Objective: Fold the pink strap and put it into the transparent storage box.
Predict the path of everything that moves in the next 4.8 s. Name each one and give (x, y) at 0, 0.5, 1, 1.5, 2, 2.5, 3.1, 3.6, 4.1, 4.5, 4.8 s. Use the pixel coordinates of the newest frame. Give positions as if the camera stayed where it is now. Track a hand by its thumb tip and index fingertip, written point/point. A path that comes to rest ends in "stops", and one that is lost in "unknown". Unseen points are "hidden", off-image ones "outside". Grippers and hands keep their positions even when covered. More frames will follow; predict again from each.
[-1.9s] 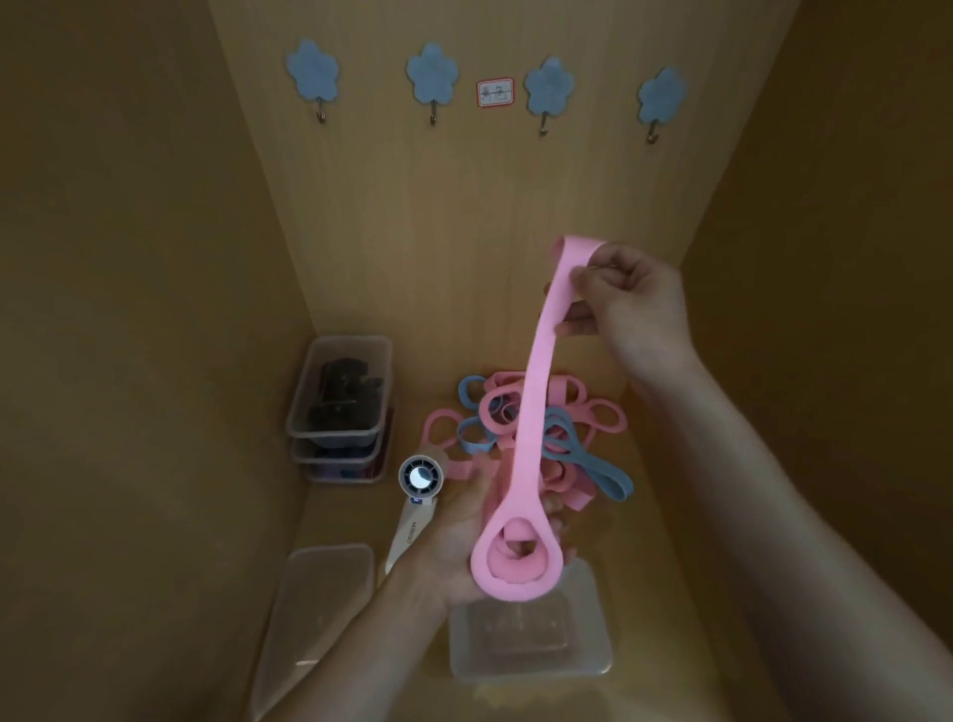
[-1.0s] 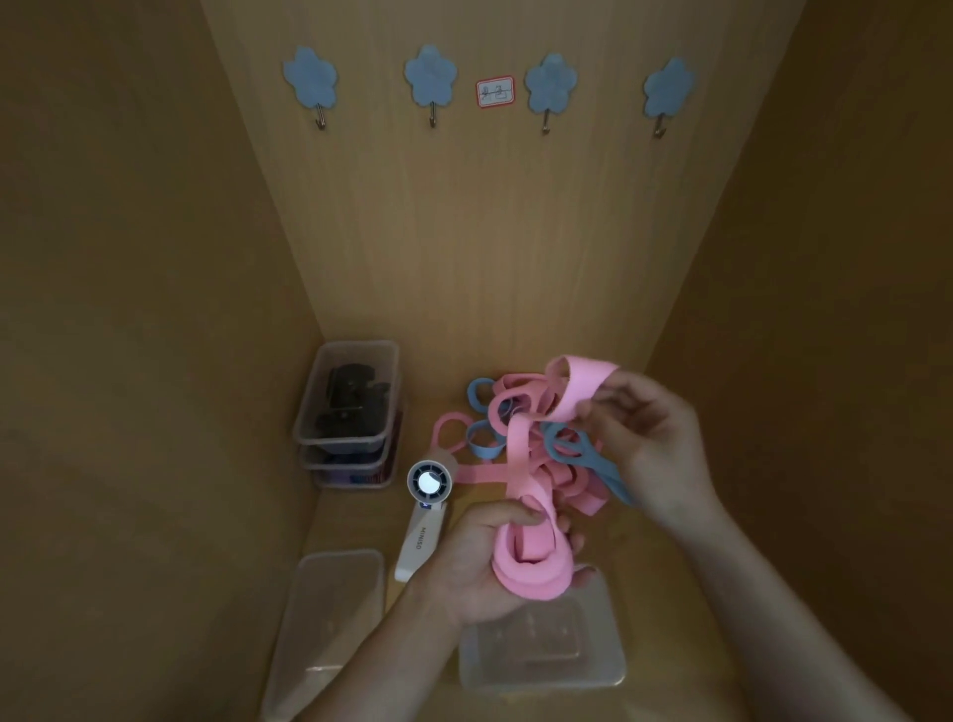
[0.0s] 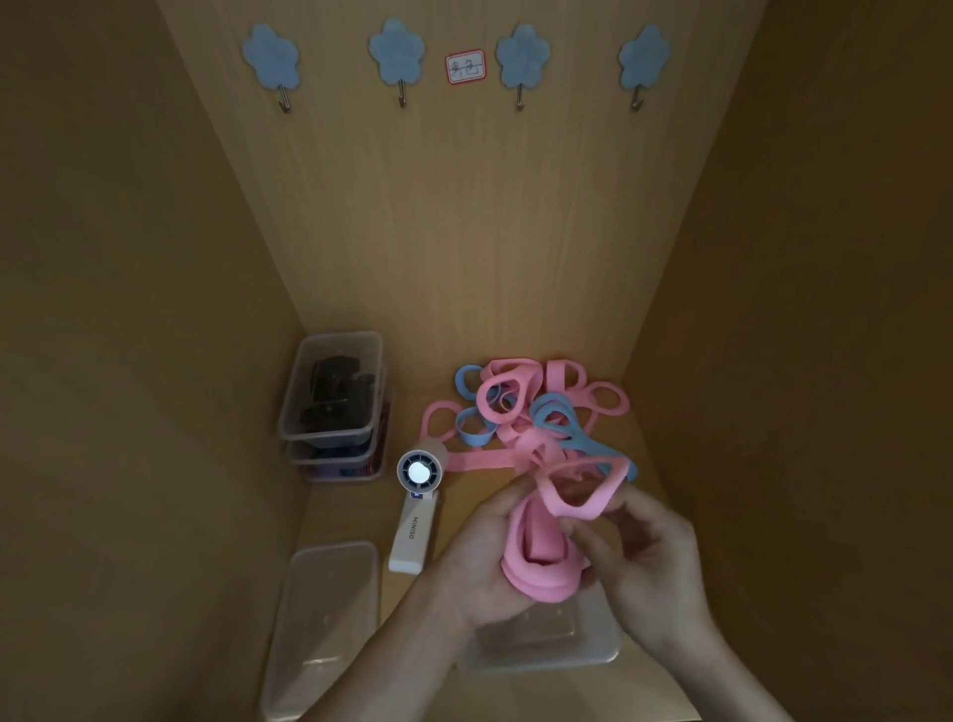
pink strap bundle: (548, 529) (558, 573) (548, 591) (545, 586) (543, 581) (528, 579) (525, 547) (483, 538) (434, 539) (429, 526) (434, 508)
pink strap with loop handles: (479, 460) (479, 460) (479, 460) (479, 460) (479, 460) (479, 460) (479, 460) (479, 460) (484, 457) (501, 357) (512, 286)
right hand: (562, 524)/(559, 499) (568, 528)/(560, 518) (582, 522)/(568, 518) (603, 472)/(588, 514) (540, 479)/(544, 441) (572, 564)/(553, 567) (550, 583)/(526, 520) (500, 568)/(474, 529) (552, 470)/(552, 441) (560, 319)/(556, 327) (580, 195)/(574, 214)

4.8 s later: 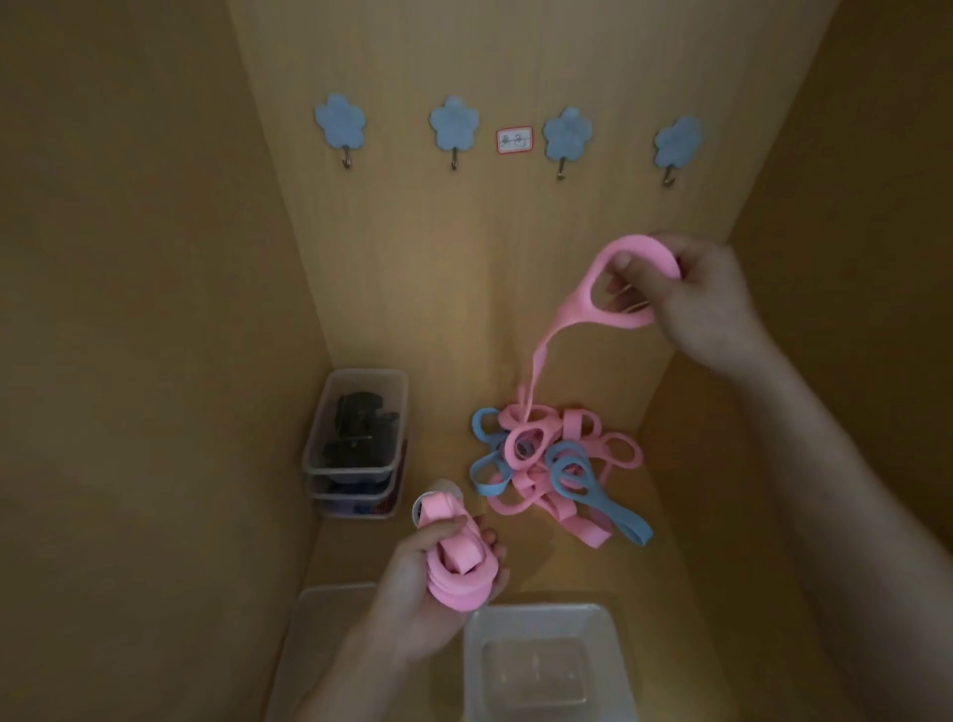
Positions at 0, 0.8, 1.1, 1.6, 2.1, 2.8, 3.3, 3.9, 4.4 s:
pink strap bundle: (457, 554) (542, 542) (545, 556) (552, 572) (551, 584) (563, 592) (569, 595) (526, 621) (532, 599)
pink strap with loop handles: (548, 339) (560, 372) (559, 428) (565, 521) (567, 512) (568, 521) (567, 525) (555, 492) (542, 528)
left hand: (478, 531)/(492, 528) (573, 536)/(594, 515) (543, 524)/(583, 536) (563, 544)/(601, 537) (564, 536)/(582, 549) (591, 595)/(600, 574) (606, 601)/(617, 562) (554, 600)/(562, 613) unknown
right hand: (618, 261)/(611, 278) (646, 200)/(630, 223) (638, 319)/(622, 321) (568, 530)/(590, 528) (566, 525)/(593, 519) (570, 541)/(597, 531) (574, 540)/(601, 534) (620, 387)/(611, 397) (553, 604)/(531, 566)

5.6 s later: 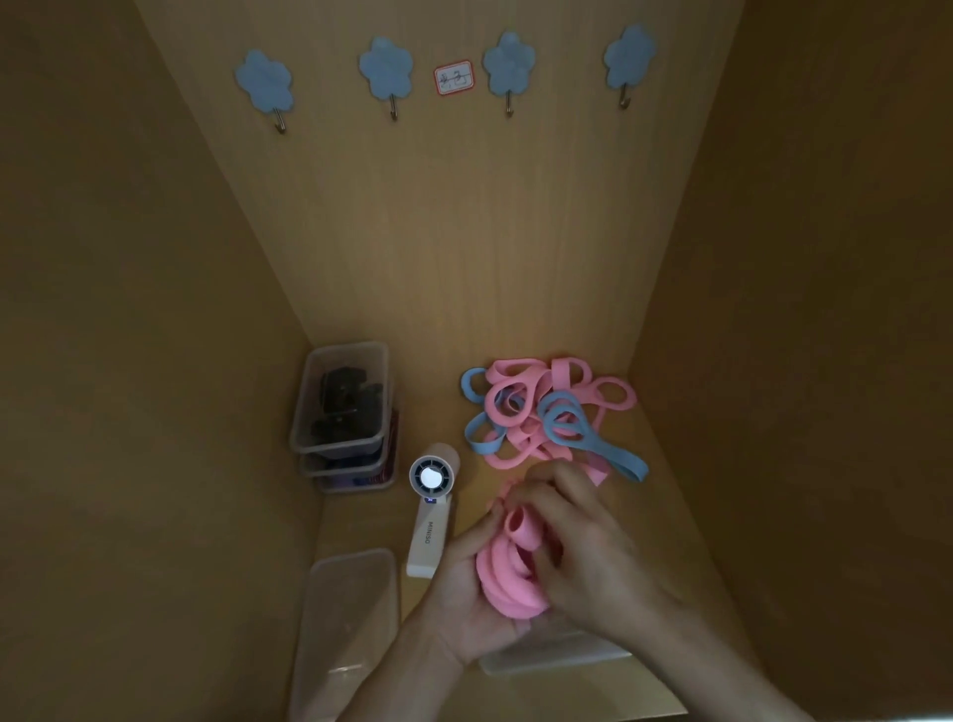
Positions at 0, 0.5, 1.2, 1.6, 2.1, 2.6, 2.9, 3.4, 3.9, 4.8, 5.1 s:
pink strap bundle: (511, 563) (517, 551) (530, 616) (540, 593) (540, 618) (554, 618) (549, 613) (544, 604) (546, 605) (555, 605) (546, 603)
right hand: (532, 528)/(510, 508) (536, 594)/(514, 535) (547, 606)/(548, 567) (550, 586)/(569, 573) (541, 595)/(566, 574) (569, 635)/(570, 596) (567, 622)/(574, 593) (568, 613)/(569, 583) (575, 639)/(572, 605) (601, 638)/(590, 627) (607, 664)/(595, 648)

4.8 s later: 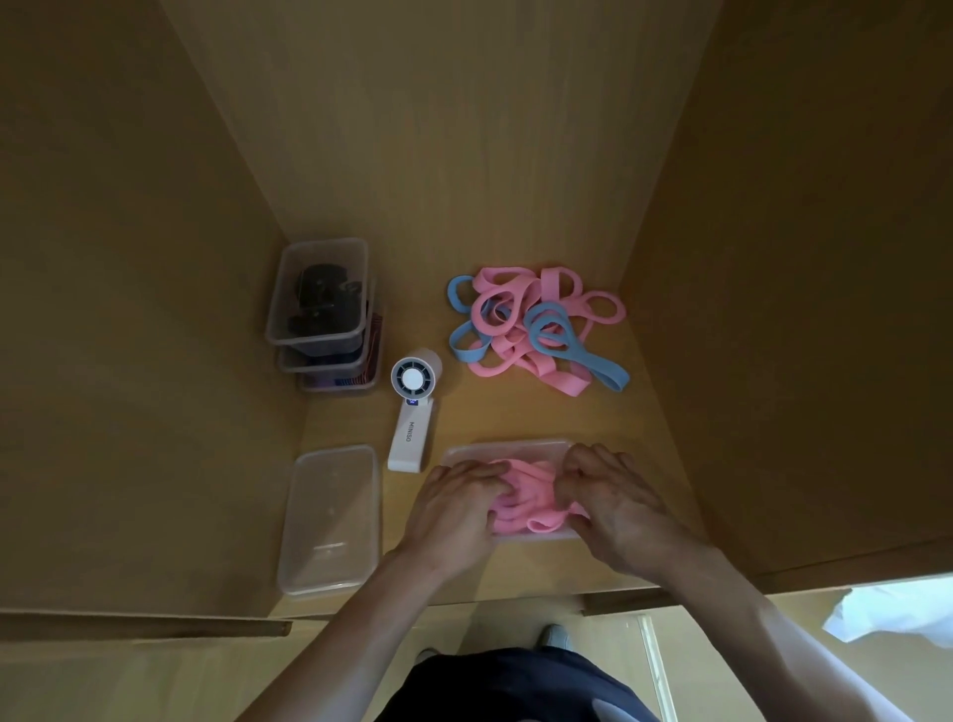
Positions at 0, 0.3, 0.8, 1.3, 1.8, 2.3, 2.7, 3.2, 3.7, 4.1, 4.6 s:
transparent box lid: (331, 518) (331, 518) (331, 518) (331, 518) (331, 518) (326, 521) (331, 521) (322, 522) (401, 477) (509, 487) (512, 488)
left hand: (496, 504)/(523, 481) (497, 505)/(523, 487) (506, 502)/(524, 473) (501, 515)/(523, 478) (333, 568)/(346, 542) (342, 618)/(323, 572) (327, 614)/(317, 575) (319, 604)/(295, 581) (329, 529)/(326, 501) (434, 463)/(431, 448) (441, 469)/(447, 445)
right hand: (568, 523)/(558, 512) (572, 546)/(562, 531) (558, 510)/(551, 507) (573, 497)/(563, 483) (427, 538)/(420, 542) (349, 599)/(352, 546) (371, 578)/(372, 540) (371, 555)/(369, 529) (430, 504)/(450, 468) (586, 485)/(587, 478) (588, 487)/(591, 481)

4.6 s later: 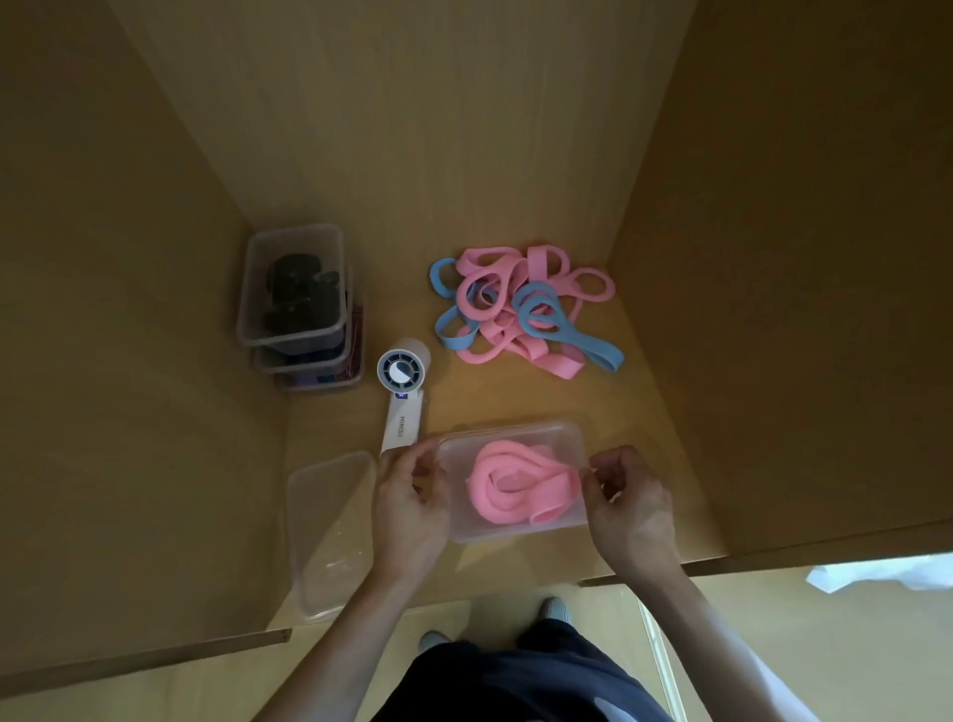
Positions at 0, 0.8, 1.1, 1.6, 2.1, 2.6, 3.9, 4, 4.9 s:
pink strap bundle: (523, 482) (523, 482) (523, 482) (523, 482) (523, 482) (522, 480) (516, 479) (515, 475) (511, 421)
transparent storage box: (515, 482) (515, 482) (515, 482) (515, 482) (515, 482) (513, 477) (504, 478) (504, 472) (508, 417)
transparent box lid: (512, 479) (518, 476) (518, 475) (522, 474) (522, 476) (513, 476) (504, 476) (504, 471) (508, 415)
left hand: (437, 466)/(442, 440) (447, 487)/(474, 424) (494, 483)/(476, 425) (527, 522)/(489, 421) (536, 526)/(500, 420) (513, 548)/(449, 406) (511, 543)/(446, 423) (508, 541)/(465, 429) (434, 396)/(443, 368)
right hand: (590, 474)/(592, 467) (589, 500)/(563, 430) (580, 479)/(564, 430) (560, 473)/(558, 418) (553, 474)/(546, 421) (530, 514)/(531, 407) (522, 533)/(494, 439) (521, 531)/(496, 433) (565, 344)/(547, 358)

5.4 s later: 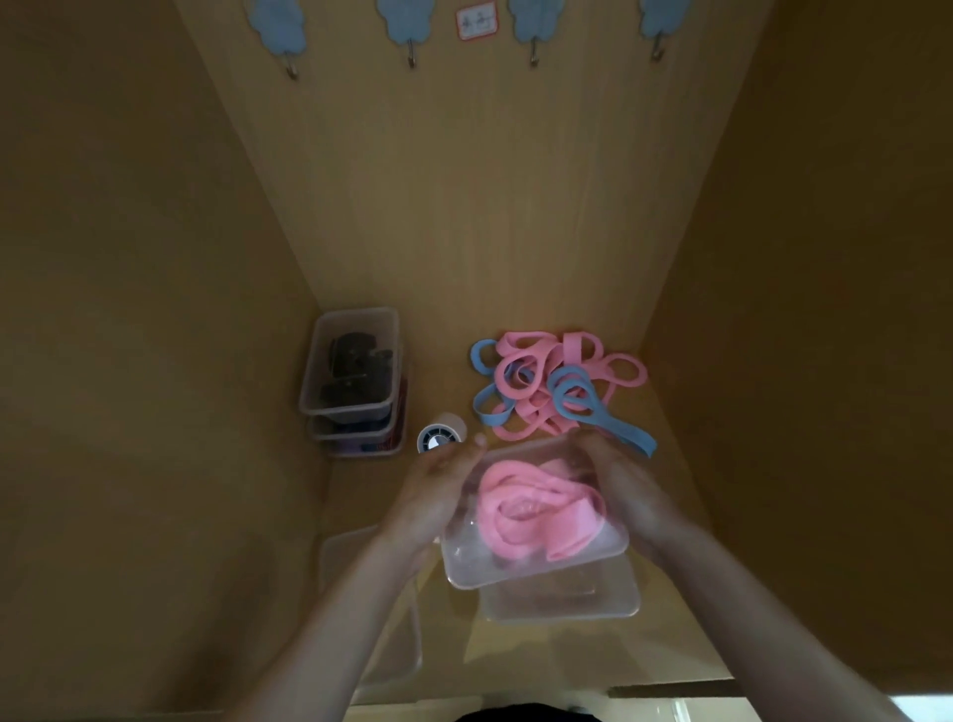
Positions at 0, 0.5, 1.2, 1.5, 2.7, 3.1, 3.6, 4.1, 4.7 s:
pink strap bundle: (538, 511) (479, 461) (358, 352) (347, 339) (337, 334) stops
transparent storage box: (535, 512) (477, 463) (352, 353) (341, 338) (330, 338) stops
transparent box lid: (535, 511) (476, 461) (350, 351) (339, 334) (329, 332) stops
blue strap with loop handles: (596, 412) (596, 412) (596, 412) (596, 412) (596, 412) (582, 398) (601, 404) (606, 417) (632, 388)
pink strap with loop handles: (520, 371) (520, 371) (520, 371) (520, 371) (520, 371) (520, 371) (520, 371) (551, 369) (590, 294)
left hand: (491, 434)/(511, 464) (407, 400)/(440, 422) (307, 376)/(332, 380) (359, 390)/(345, 392) (439, 538)/(455, 534) (516, 466)/(529, 466) (519, 440)/(518, 416) (553, 366)/(547, 383) (605, 218)/(583, 261)
right hand: (570, 429)/(547, 455) (488, 377)/(479, 409) (406, 326)/(421, 290) (383, 300)/(394, 278) (544, 474)/(536, 480) (604, 430)/(611, 429) (643, 411)/(643, 407) (635, 424)/(656, 401) (594, 392)/(593, 390)

